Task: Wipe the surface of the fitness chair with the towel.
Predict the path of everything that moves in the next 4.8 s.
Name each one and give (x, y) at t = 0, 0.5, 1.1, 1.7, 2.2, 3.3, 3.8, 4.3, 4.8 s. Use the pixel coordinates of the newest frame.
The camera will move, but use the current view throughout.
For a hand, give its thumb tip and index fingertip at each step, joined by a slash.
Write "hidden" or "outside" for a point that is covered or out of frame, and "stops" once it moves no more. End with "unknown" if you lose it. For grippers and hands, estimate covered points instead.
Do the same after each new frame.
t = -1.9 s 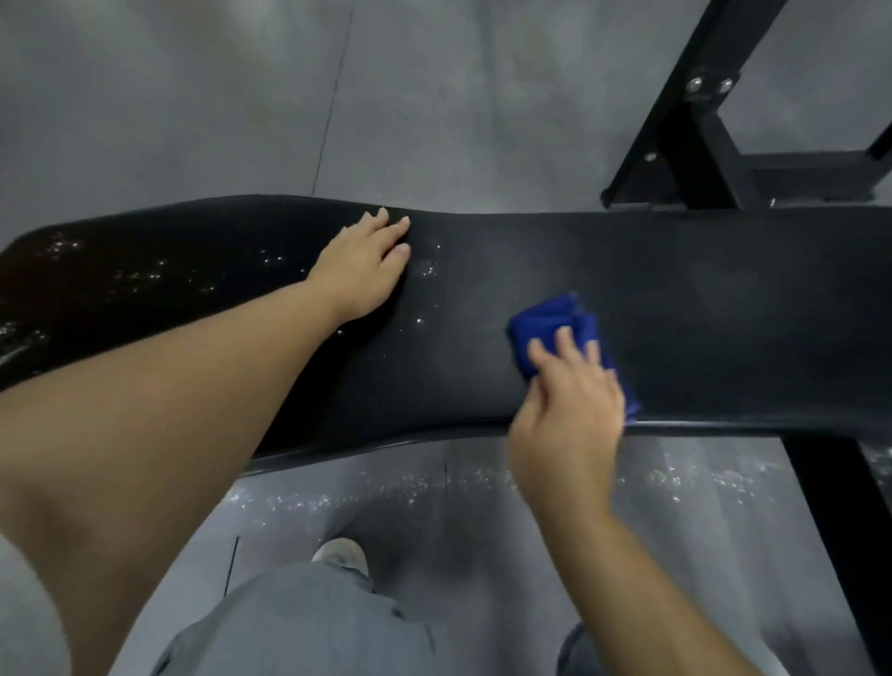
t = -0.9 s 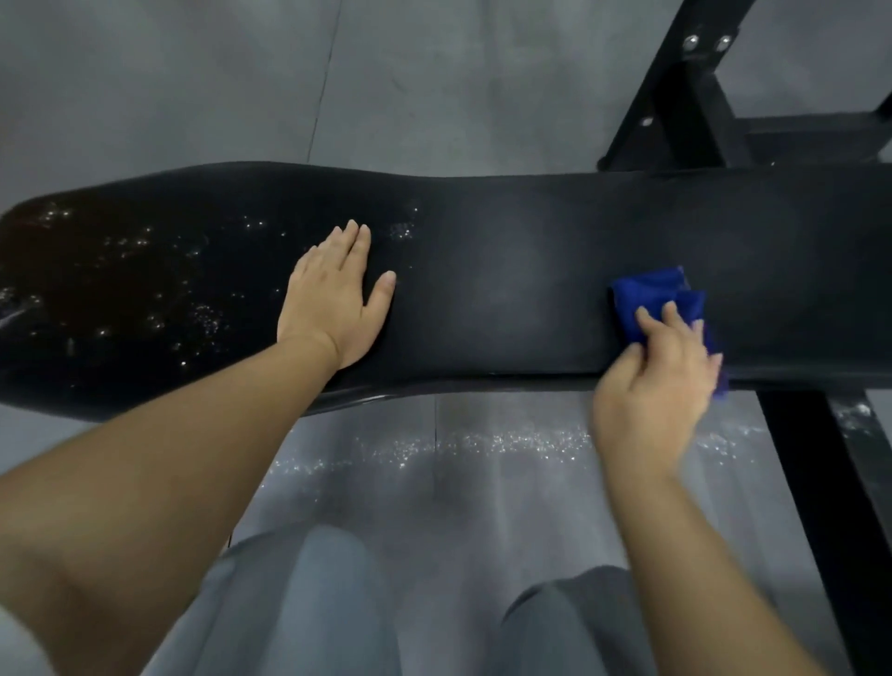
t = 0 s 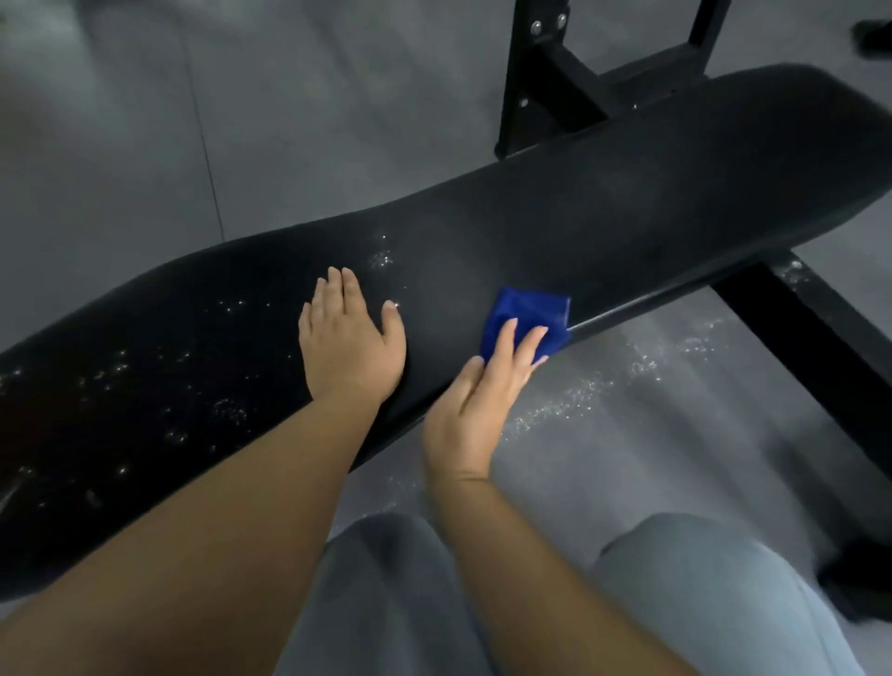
blue towel: (530, 319) (519, 365) (403, 408) (372, 404) (375, 358) (321, 313) (325, 264) (354, 210) (431, 203)
left hand: (386, 303)/(339, 268) (385, 305)/(337, 269) (379, 303)/(337, 268) (366, 287)/(329, 255) (251, 297)/(232, 274) (232, 291)/(231, 265) (246, 301)/(229, 268) (240, 303)/(229, 267) (236, 305)/(226, 267)
right hand: (478, 363)/(510, 318) (478, 383)/(531, 371) (370, 442)/(416, 404) (329, 455)/(348, 396) (346, 409)/(354, 362) (304, 344)/(306, 327) (328, 292)/(311, 270) (338, 245)/(323, 208) (354, 200)/(367, 213)

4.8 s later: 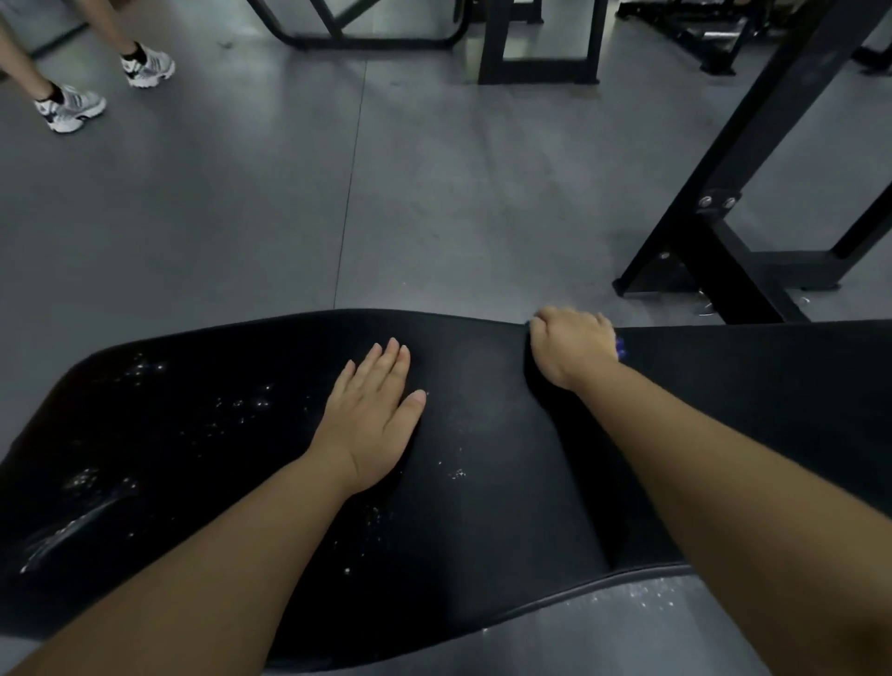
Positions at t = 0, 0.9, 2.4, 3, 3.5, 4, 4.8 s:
blue towel: (619, 347) (393, 308) (541, 344) (528, 373) (488, 413) (435, 488) (535, 572)
left hand: (417, 392)/(403, 340) (419, 394)/(400, 340) (249, 373)/(256, 328) (281, 379)/(259, 331) (275, 377)/(267, 333) (265, 370)/(268, 338) (217, 547)/(216, 474)
right hand: (541, 317)/(539, 328) (405, 296)/(411, 315) (530, 384)/(531, 336) (518, 411)/(512, 363) (490, 467)/(478, 406) (451, 570)/(427, 485) (501, 645)/(509, 556)

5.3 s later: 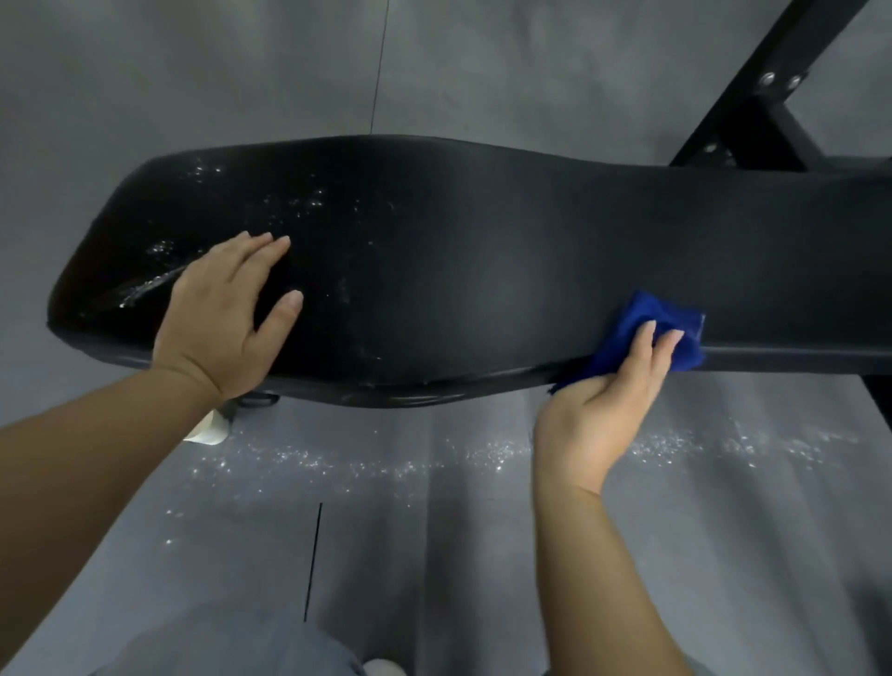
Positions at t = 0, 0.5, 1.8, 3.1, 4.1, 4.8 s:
blue towel: (647, 336) (534, 386) (318, 332) (268, 299) (264, 194) (285, 146)
left hand: (293, 290)/(280, 237) (296, 290)/(280, 238) (274, 280)/(272, 240) (159, 196)/(181, 184) (151, 160)/(132, 217) (146, 161)/(190, 193)
right hand: (612, 387)/(657, 329) (496, 421)/(572, 377) (280, 383)/(284, 302) (235, 329)/(273, 295) (237, 216)/(259, 159) (287, 172)/(280, 131)

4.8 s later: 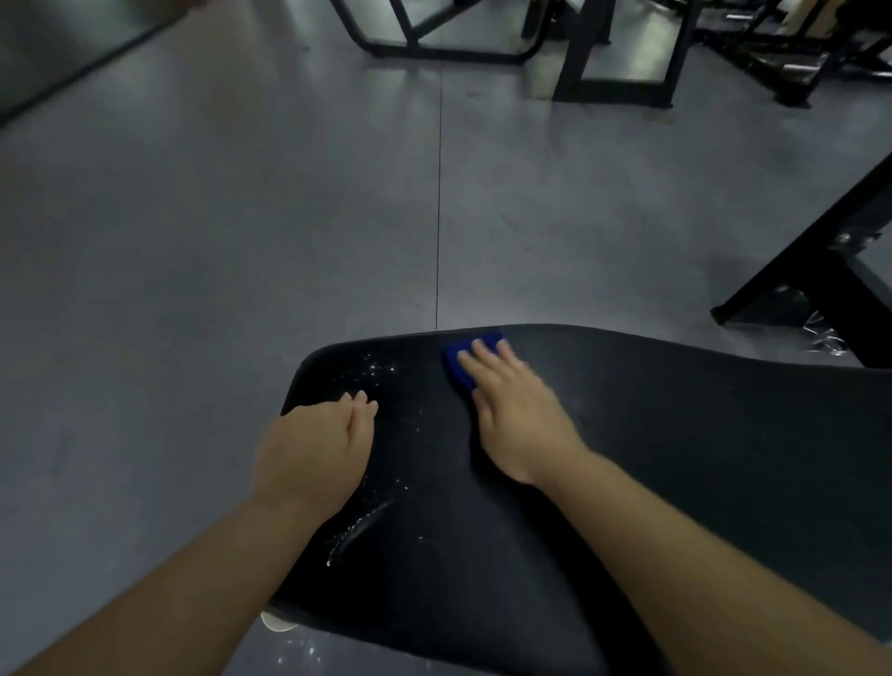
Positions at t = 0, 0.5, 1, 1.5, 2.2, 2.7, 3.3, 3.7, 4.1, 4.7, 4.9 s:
blue towel: (475, 355) (446, 327) (442, 343) (471, 326) (365, 337) (357, 346) (475, 338) (290, 426) (389, 436) (370, 492) (271, 503)
left hand: (364, 395)/(373, 400) (363, 408)/(373, 394) (360, 410)/(375, 387) (362, 412)/(374, 390) (290, 447)/(302, 417) (215, 456)/(239, 454) (241, 463)/(230, 417) (221, 477)/(242, 458) (227, 478)/(259, 460) (234, 474)/(260, 457) (215, 466)/(258, 462)
right hand: (479, 384)/(468, 338) (448, 345)/(441, 315) (440, 325)/(448, 336) (477, 311)/(487, 330) (374, 341)/(369, 323) (356, 331)/(359, 331) (477, 378)/(469, 333) (316, 484)/(280, 437) (353, 491)/(366, 414) (317, 573)/(345, 495) (224, 644)/(231, 537)

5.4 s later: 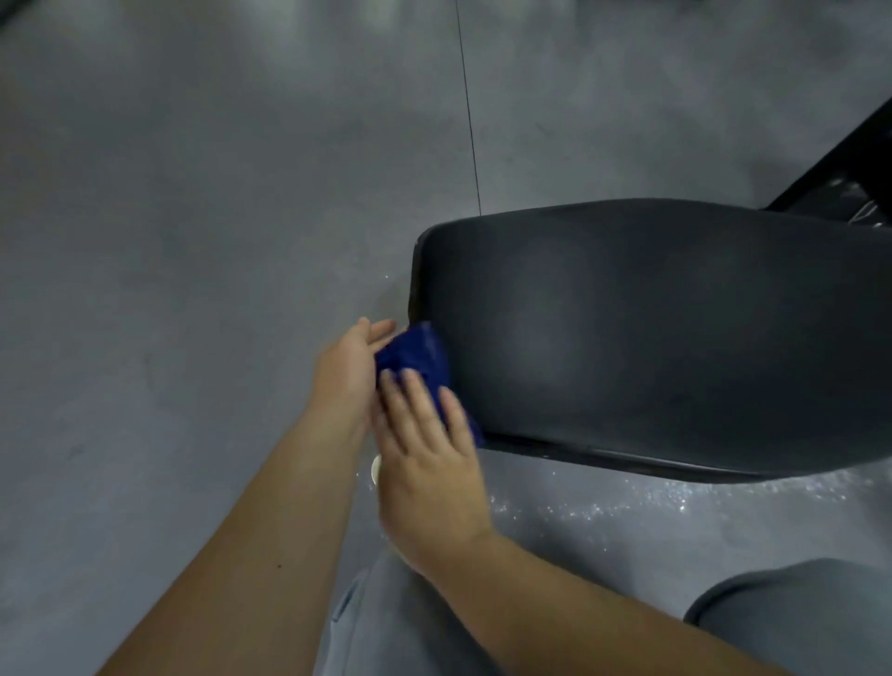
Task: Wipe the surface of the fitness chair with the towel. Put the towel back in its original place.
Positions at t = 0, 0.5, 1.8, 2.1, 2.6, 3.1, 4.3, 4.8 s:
blue towel: (418, 365) (496, 422) (737, 389) (653, 246) (415, 293) (398, 351) hidden hidden
left hand: (366, 325)/(397, 328) (354, 328)/(393, 328) (355, 327)/(396, 333) (363, 325)/(402, 329) (344, 362)/(391, 350) (366, 390)/(384, 386) unknown
right hand: (395, 461)/(386, 385) (553, 466)/(504, 442) (745, 417)/(732, 360) (632, 272)/(648, 231) (397, 354)/(390, 310) (381, 410)/(376, 370) unknown

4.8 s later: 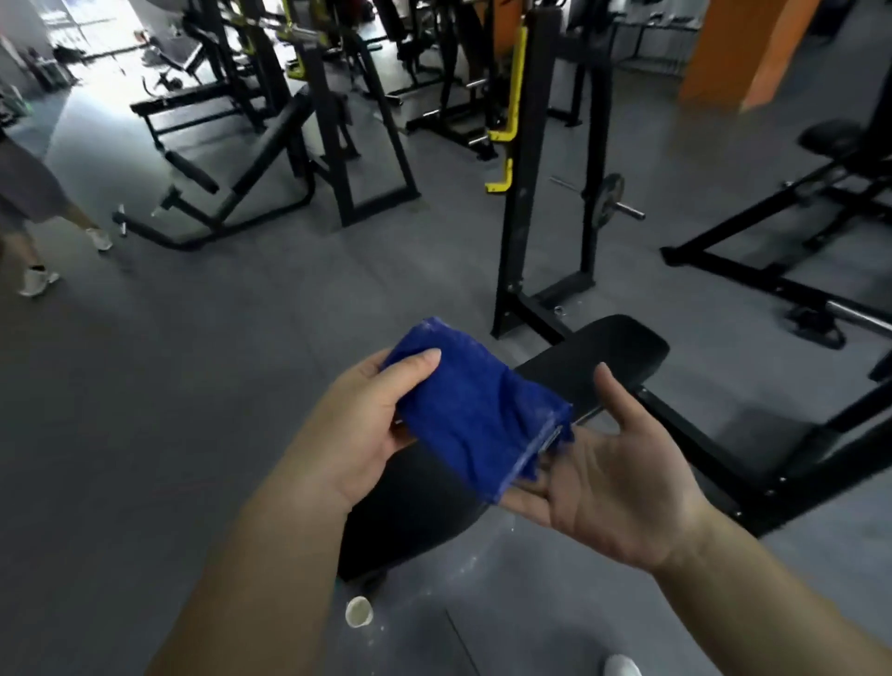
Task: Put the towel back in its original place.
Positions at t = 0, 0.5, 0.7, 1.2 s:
blue towel: (474, 408) outside outside outside
left hand: (434, 357)/(453, 347) outside outside outside
right hand: (593, 364)/(492, 401) outside outside outside

